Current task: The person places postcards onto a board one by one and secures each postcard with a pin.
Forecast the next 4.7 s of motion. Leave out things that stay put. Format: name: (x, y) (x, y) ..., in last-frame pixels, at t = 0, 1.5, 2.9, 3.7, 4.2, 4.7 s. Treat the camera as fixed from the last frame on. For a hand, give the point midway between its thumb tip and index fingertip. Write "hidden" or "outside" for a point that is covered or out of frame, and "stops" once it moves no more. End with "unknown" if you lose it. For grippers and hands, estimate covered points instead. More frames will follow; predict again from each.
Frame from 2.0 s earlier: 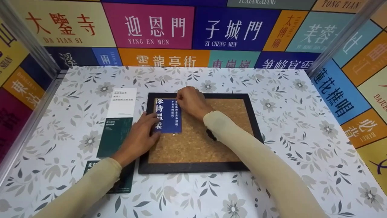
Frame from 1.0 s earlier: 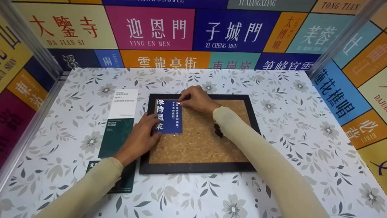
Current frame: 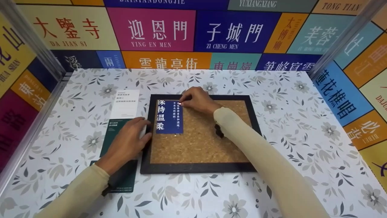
left hand: (154, 126) (137, 153) (125, 170) (120, 169) (120, 167) (119, 163)

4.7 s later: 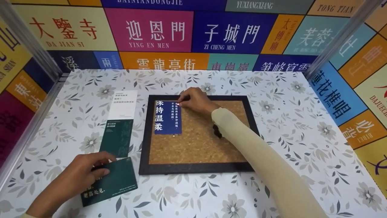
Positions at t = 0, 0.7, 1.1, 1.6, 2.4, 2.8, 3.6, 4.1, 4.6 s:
dark green postcard with bold white text: (108, 181) (111, 172) (117, 167) (126, 162) (139, 158) (144, 154) (158, 148) (164, 146) (173, 147)
left hand: (117, 164) (119, 157) (124, 151) (133, 145) (146, 141) (152, 137) (167, 132) (173, 131) (182, 131)

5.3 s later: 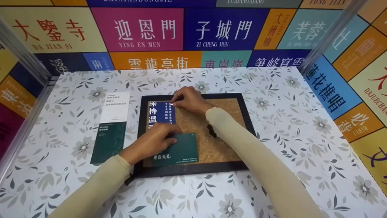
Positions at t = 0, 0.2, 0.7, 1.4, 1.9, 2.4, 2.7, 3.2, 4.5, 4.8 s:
left hand: (184, 134) (185, 135) (185, 136) (185, 136) (184, 137) (181, 139) (179, 141) (175, 149) (168, 152) (169, 151)

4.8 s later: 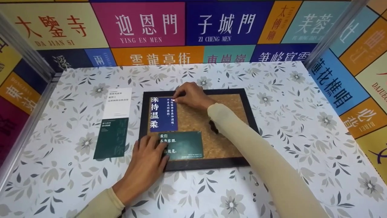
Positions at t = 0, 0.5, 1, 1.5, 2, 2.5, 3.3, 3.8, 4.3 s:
right hand: (177, 97) (178, 97) (179, 97) (184, 99) (196, 105) (206, 110) (220, 123) (222, 132) (228, 142)

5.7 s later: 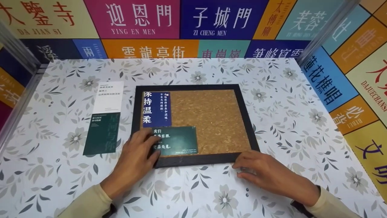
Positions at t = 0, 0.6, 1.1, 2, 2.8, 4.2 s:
small silver thumbtack: (243, 169) (240, 173) (236, 171) (227, 167) (219, 152) (208, 141)
right hand: (239, 170) (240, 172) (240, 174) (230, 163) (222, 148) (212, 137)

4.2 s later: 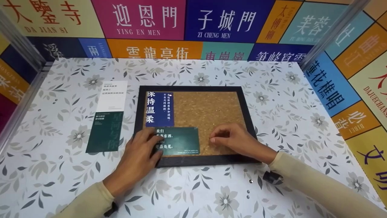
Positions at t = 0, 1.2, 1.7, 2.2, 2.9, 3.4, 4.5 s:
small silver thumbtack: (210, 142) (201, 130) (197, 127) stops
right hand: (214, 138) (205, 127) (200, 124) (199, 126) stops

